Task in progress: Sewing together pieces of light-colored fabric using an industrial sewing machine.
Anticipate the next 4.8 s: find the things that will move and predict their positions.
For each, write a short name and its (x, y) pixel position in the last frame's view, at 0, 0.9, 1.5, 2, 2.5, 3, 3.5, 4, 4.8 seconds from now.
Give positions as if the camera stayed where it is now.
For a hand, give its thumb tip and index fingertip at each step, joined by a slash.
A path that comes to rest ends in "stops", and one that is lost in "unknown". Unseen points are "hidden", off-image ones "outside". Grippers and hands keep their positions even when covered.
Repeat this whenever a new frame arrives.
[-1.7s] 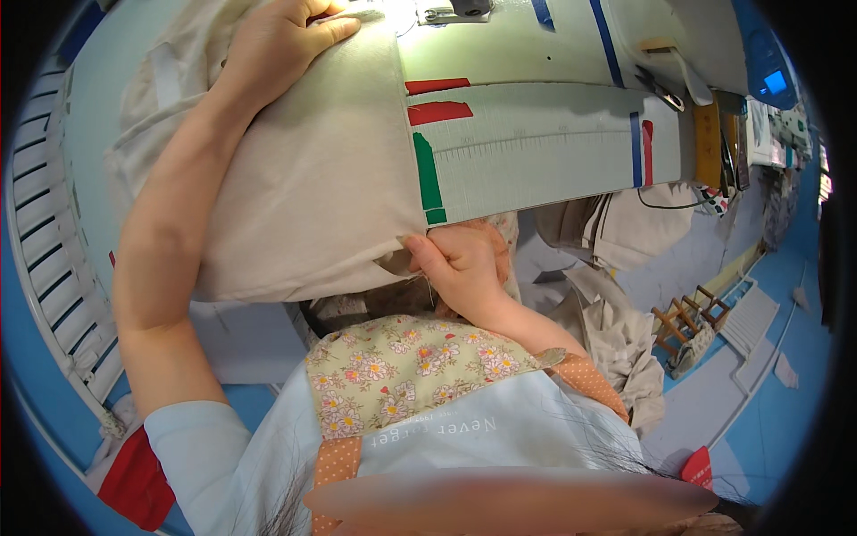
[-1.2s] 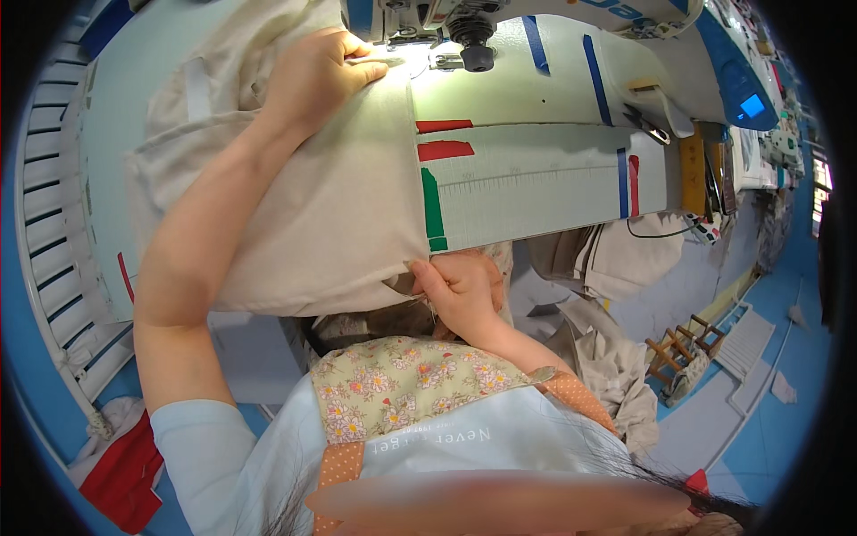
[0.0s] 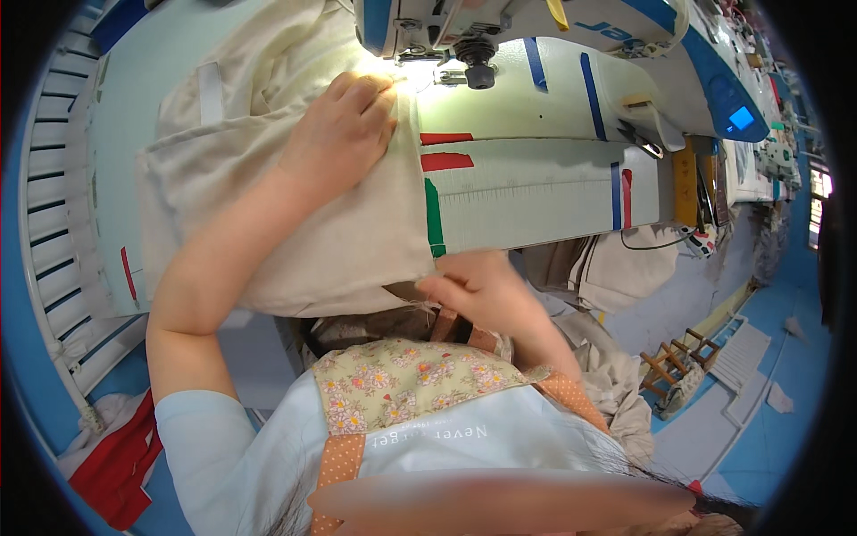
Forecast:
beige fabric garment: (288, 181) (291, 165) (287, 164) (286, 168) (288, 172) (286, 174) (282, 175) (282, 172) (279, 163)
left hand: (389, 121)/(394, 94) (387, 123)/(396, 99) (396, 123)/(400, 100) (397, 125)/(414, 96) (413, 141)/(410, 93) (405, 176)/(409, 101) (394, 164)/(413, 118) (392, 156)/(416, 125) (387, 155)/(409, 121)
right hand: (425, 273)/(433, 286) (420, 116)/(428, 107) (425, 96)/(436, 97) (435, 84)/(447, 94) (430, 115)/(439, 109) (433, 203)/(435, 172) (432, 228)/(424, 202) (448, 264)/(422, 234) (425, 264)/(409, 237)

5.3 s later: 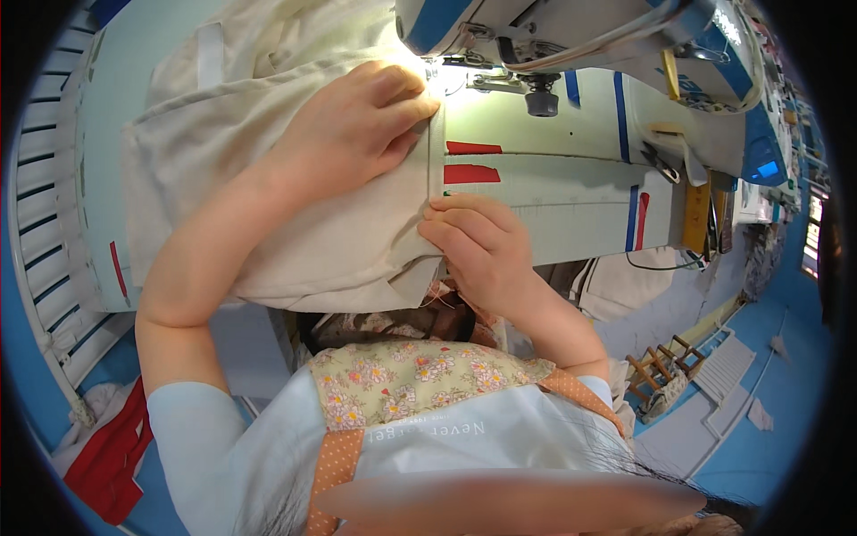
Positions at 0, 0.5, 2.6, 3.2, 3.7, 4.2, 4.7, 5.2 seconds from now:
beige fabric garment: (281, 145) (283, 125) (268, 115) (304, 157) (301, 149) (296, 166) (297, 158) (295, 153)
left hand: (398, 141)/(436, 110) (394, 142)/(435, 126) (294, 235)/(291, 225) (308, 147)/(291, 124) (286, 167)/(299, 154) (360, 113)/(379, 93) (392, 148)/(407, 139) (386, 175)/(414, 163)
right hand: (441, 256)/(430, 225) (451, 219)/(436, 201) (336, 162)/(342, 134) (402, 263)/(410, 255) (402, 281)/(410, 276) (396, 284)/(406, 279) (394, 285)/(404, 280) (446, 240)/(463, 205)

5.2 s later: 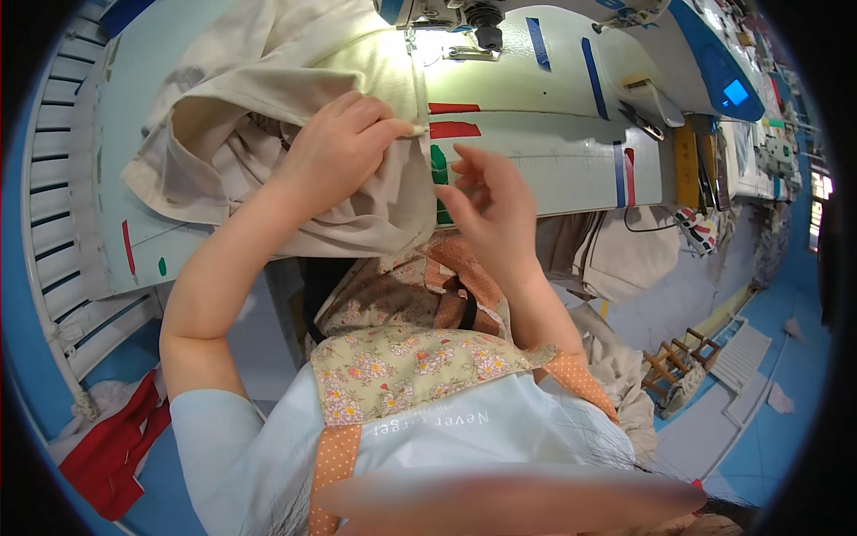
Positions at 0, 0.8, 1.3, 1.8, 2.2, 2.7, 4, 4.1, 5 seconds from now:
beige fabric garment: (295, 127) (290, 132) (291, 131) (286, 132) (286, 134) (284, 130) (280, 90) (283, 85) (283, 80)
left hand: (377, 144)/(402, 130) (387, 158)/(412, 137) (381, 157)/(413, 140) (390, 167)/(410, 146) (383, 168)/(413, 145) (380, 172)/(407, 147) (389, 121)/(414, 95) (381, 119)/(417, 88) (334, 60)/(336, 17)
right hand: (435, 197)/(449, 164) (440, 198)/(432, 166) (427, 169)/(438, 138) (430, 176)/(425, 155) (437, 198)/(424, 169) (430, 210)/(414, 189) (435, 156)/(425, 136) (436, 148)/(425, 127) (428, 136)/(416, 107)

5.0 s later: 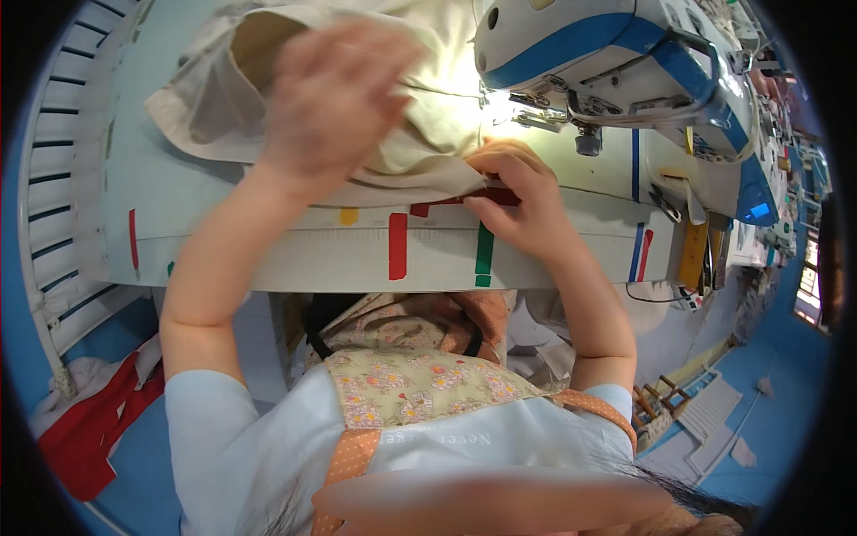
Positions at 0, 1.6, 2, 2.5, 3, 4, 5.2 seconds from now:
beige fabric garment: (335, 100) (342, 167) (360, 201) (339, 193) (326, 191) (324, 201) (328, 200)
left hand: (398, 94)/(415, 51) (285, 346)/(296, 331) (348, 177)/(326, 152) (408, 277)/(436, 261) (431, 308)/(427, 300) (424, 319)/(431, 261) (421, 241)/(449, 212)
right hand: (475, 194)/(471, 164) (401, 335)/(405, 331) (437, 350)/(443, 347) (406, 345)/(395, 343) (493, 207)/(462, 205) (474, 211)/(467, 203) (460, 252)/(453, 229)

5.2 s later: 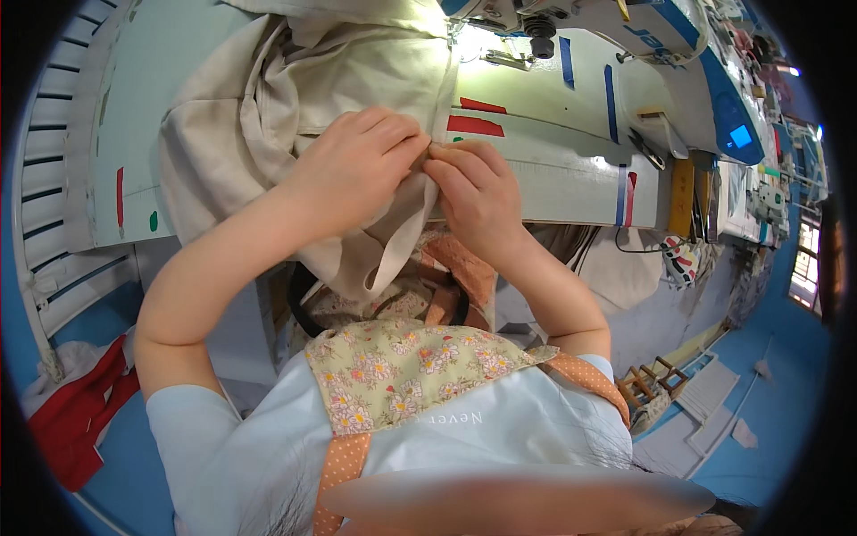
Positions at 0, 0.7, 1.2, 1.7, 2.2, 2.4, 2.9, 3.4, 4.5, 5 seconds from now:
beige fabric garment: (308, 134) (321, 124) (329, 112) (325, 104) (326, 104) (325, 105) (327, 103) (327, 95) (328, 75) (324, 96)
left hand: (398, 172)/(425, 141) (404, 164)/(431, 143) (407, 178)/(436, 150) (411, 163)/(443, 136) (411, 145)/(442, 120) (412, 143)/(444, 118) (418, 140)/(447, 110) (414, 126)/(452, 100) (425, 76)/(446, 64) (404, 58)/(420, 45)
right hand: (439, 187)/(430, 162) (446, 193)/(442, 173) (447, 195)/(443, 173) (454, 178)/(451, 156) (454, 164)/(449, 141) (456, 170)/(449, 145) (454, 163)/(450, 142) (453, 150)/(454, 132) (458, 121)/(445, 95) (455, 110)/(443, 94)

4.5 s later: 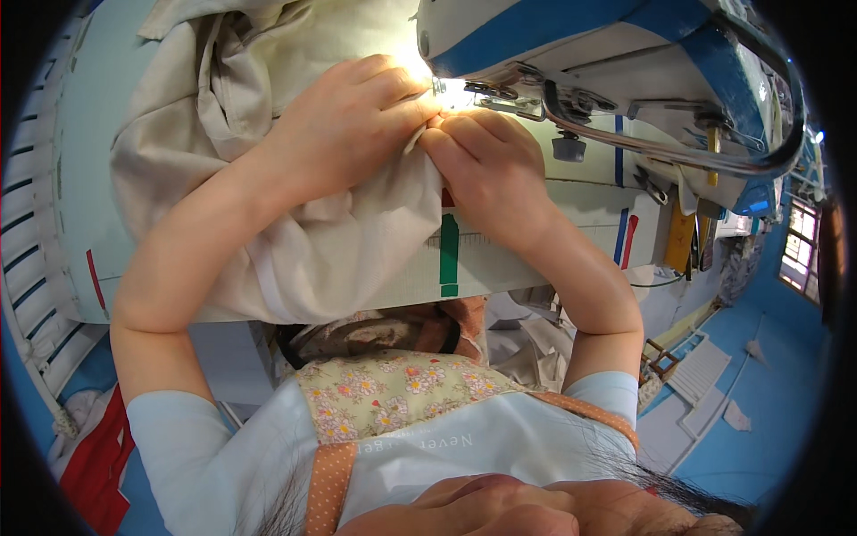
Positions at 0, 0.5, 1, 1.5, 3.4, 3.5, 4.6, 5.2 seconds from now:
beige fabric garment: (288, 134) (287, 162) (261, 165) (276, 231) (284, 253) (282, 255) (278, 310) (313, 312)
left hand: (406, 128)/(431, 112) (379, 108)/(398, 90) (223, 227)/(207, 218) (241, 354)/(242, 352) (333, 357)/(339, 320) (330, 359)/(334, 320) (345, 379)/(342, 363) (392, 396)/(405, 395)
right hand: (447, 174)/(431, 148) (443, 163)/(428, 148) (325, 158)/(336, 112) (363, 353)/(381, 353) (404, 331)/(399, 333) (406, 327)/(402, 328) (375, 339)/(359, 336) (424, 356)/(413, 354)

